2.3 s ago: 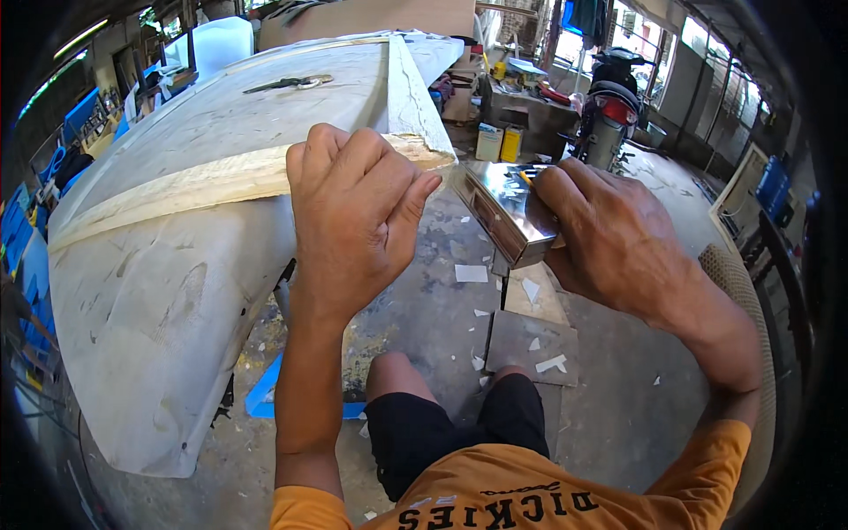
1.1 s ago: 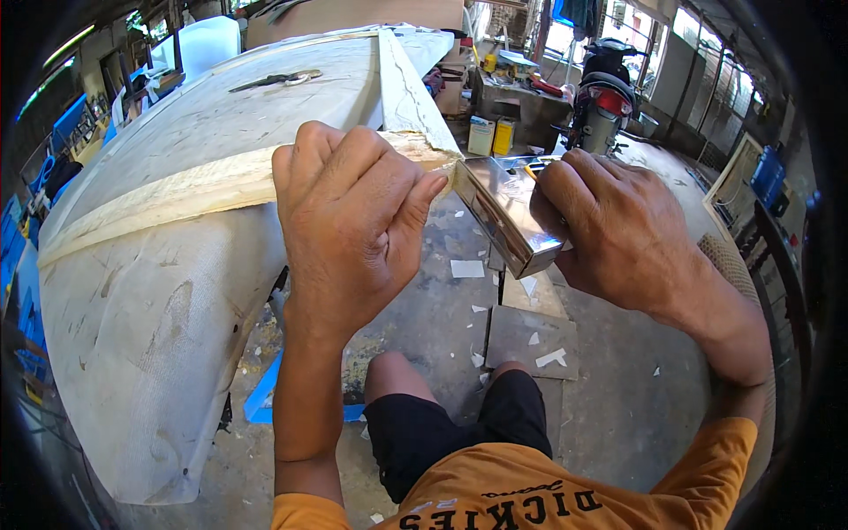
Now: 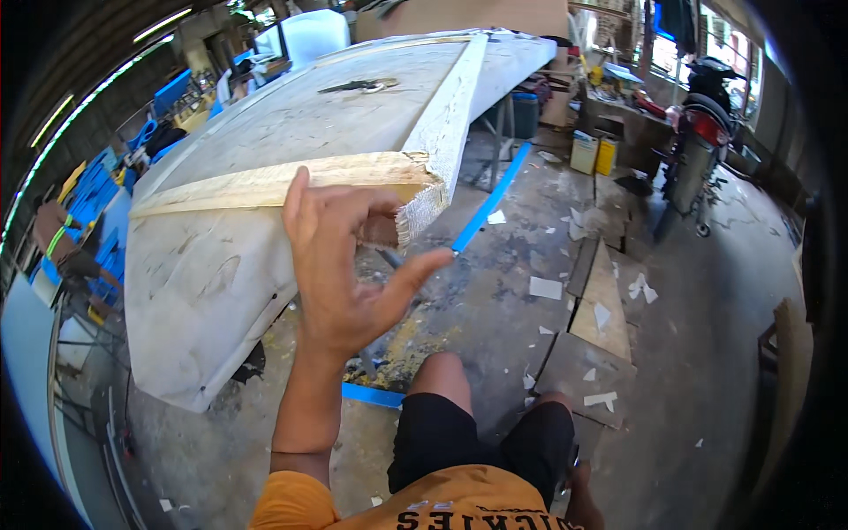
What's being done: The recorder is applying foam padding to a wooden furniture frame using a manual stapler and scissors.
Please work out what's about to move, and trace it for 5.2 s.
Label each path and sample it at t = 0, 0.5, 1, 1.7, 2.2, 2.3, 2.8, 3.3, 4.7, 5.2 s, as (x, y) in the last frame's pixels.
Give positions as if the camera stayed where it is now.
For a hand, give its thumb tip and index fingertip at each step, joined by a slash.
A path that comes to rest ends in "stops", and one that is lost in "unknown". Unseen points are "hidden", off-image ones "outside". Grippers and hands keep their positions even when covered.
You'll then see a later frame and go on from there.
rectangular wooden frame with white padding: (444, 119) (440, 109) (446, 113) (464, 99) (480, 91) (485, 90) (484, 90) (487, 90) hidden (451, 80)
left hand: (417, 231)/(395, 207) (399, 238)/(397, 219) (403, 223)/(409, 209) (405, 206)/(425, 175) (401, 195)/(417, 183) (401, 188)/(417, 174) (404, 179)/(419, 169) (413, 176)/(419, 174) unknown
right hand: (569, 464)/(579, 464) (595, 362)/(596, 362) (440, 220)/(442, 195) (440, 202)/(441, 192) (434, 217)/(433, 156) (436, 218)/(433, 154) (432, 217)/(439, 181) (439, 223)/(448, 185) (546, 464)/(544, 471) (587, 529)/outside

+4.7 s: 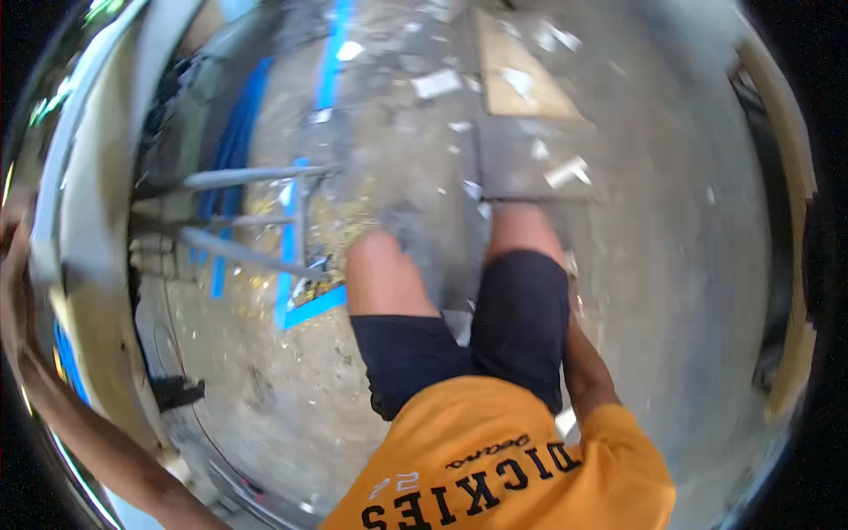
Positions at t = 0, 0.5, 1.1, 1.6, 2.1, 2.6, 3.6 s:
chrome staple gun: hidden (626, 350) outside (86, 430) (64, 299) (78, 292) outside
rectangular wooden frame with white padding: hidden (72, 101) (111, 59) (118, 61) (132, 68) (133, 68) (100, 82)
right hand: (545, 270)/(549, 277) (621, 342)/(623, 350) outside unknown

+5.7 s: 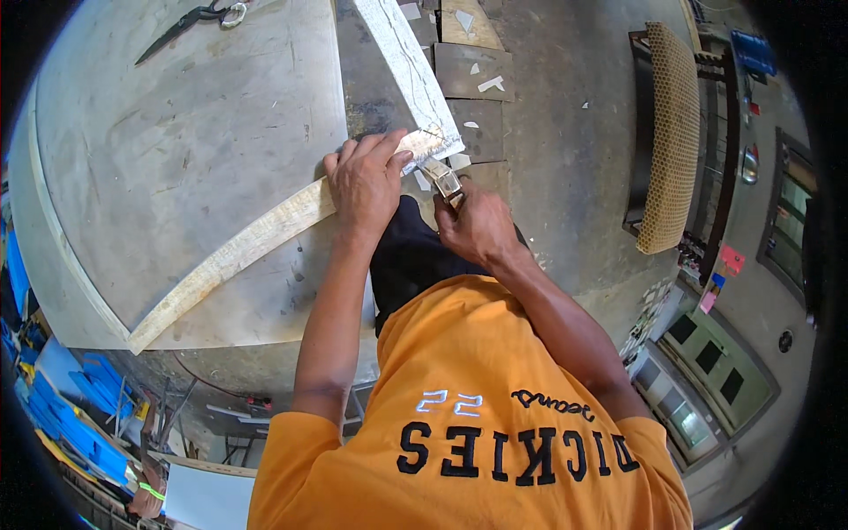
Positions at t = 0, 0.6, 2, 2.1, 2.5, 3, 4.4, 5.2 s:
chrome staple gun: (443, 180) (458, 175) (558, 221) (577, 219) (570, 148) (527, 4) hidden hidden
rectangular wooden frame with white padding: (404, 60) (406, 59) outside outside outside outside outside outside
left hand: (402, 156)/(401, 136) (401, 155)/(399, 136) (445, 158)/(382, 141) (462, 147)/(400, 133) (393, 318)/(349, 303) (234, 66)/(213, 82) unknown
right hand: (448, 209)/(459, 207) (460, 207)/(471, 206) (555, 228)/(560, 234) (590, 239)/(577, 227) (563, 149)/(565, 148) (521, 14)/(523, 21) unknown

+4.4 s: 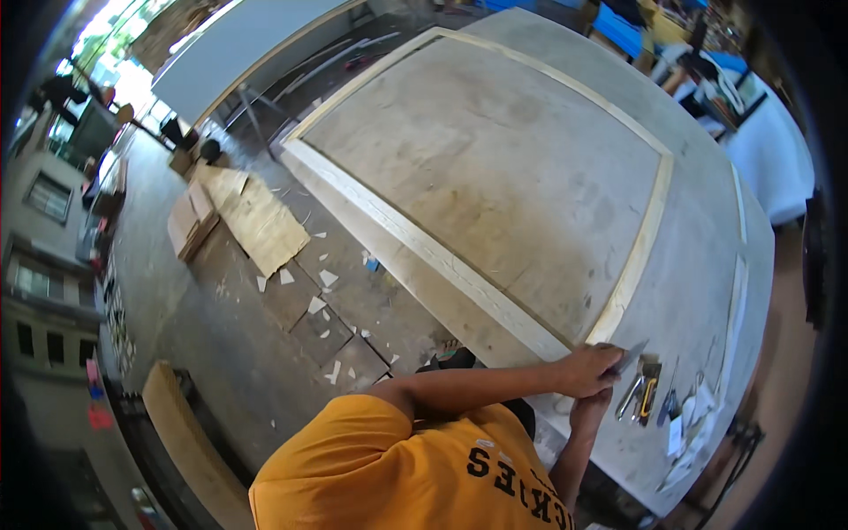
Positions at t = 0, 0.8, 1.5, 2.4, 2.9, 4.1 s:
large black scissors: (625, 360) (668, 383) (467, 459) (449, 446) (457, 397) (440, 412)
rectangular wooden frame with white padding: (417, 242) (405, 289) (391, 396) stops
left hand: (609, 380)/(616, 363) (570, 350)/(566, 341) (463, 462)/(469, 455) (442, 466)/(431, 460) stops
right hand: (583, 381)/(590, 371) (653, 385)/(649, 390) (500, 470)/(493, 465) (498, 440)/(492, 446) (494, 374)/(484, 372) (459, 379)/(451, 380)

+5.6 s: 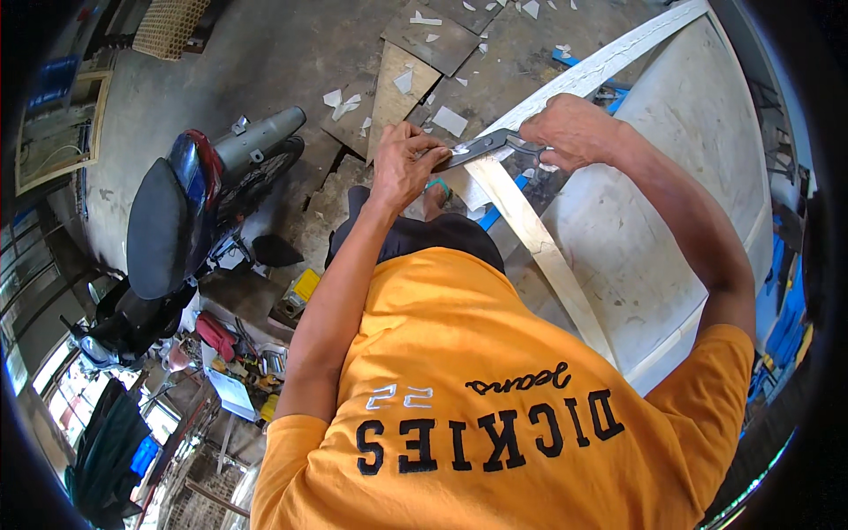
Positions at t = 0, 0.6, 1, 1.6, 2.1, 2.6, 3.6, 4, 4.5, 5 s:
large black scissors: (490, 143) (626, 190) (629, 247) stops
rectangular wooden frame with white padding: (603, 66) (603, 66) (603, 66) (526, 114) (501, 138) (494, 134) (490, 127) (497, 126) (501, 131) (532, 240)
left hand: (441, 153)/(440, 149) (271, 176)/(266, 171) (389, 145)/(390, 140) (437, 179)/(426, 175) (456, 169)/(437, 170) (461, 174)/(457, 173) (474, 153)/(501, 156) (474, 160)/(501, 157) (474, 158)/(499, 150) (481, 158)/(511, 153)
right hand: (550, 148)/(550, 139) (612, 202)/(612, 199) (611, 258)/(609, 265) (520, 199)/(522, 197) (509, 213)/(507, 209) (469, 175)/(469, 181) (478, 174)/(472, 186) (479, 177)/(473, 189) (485, 185)/(483, 192) (454, 342)/(457, 349)

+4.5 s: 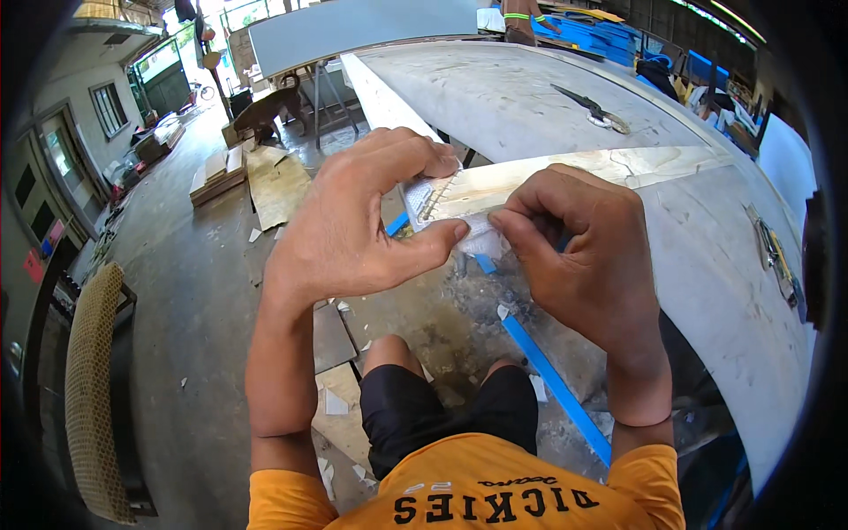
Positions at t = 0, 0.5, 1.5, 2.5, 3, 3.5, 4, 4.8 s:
chrome staple gun: (772, 258) (772, 258) (796, 180) (523, 274) (528, 276) stops
rectangular wooden frame with white padding: (391, 109) (610, 175) (562, 181) (543, 188) (539, 185) (542, 184) stops
left hand: (445, 235)/(440, 179) (448, 214)/(450, 160) (494, 213)/(455, 177) (492, 216)/(476, 178) (512, 213)/(462, 184) (509, 210)/(461, 183) stops
right hand: (507, 230)/(520, 230) (766, 346)/(771, 340) (793, 184)/(786, 173) (575, 284)/(569, 276) (583, 287)/(570, 273) (584, 285)/(569, 269) stops

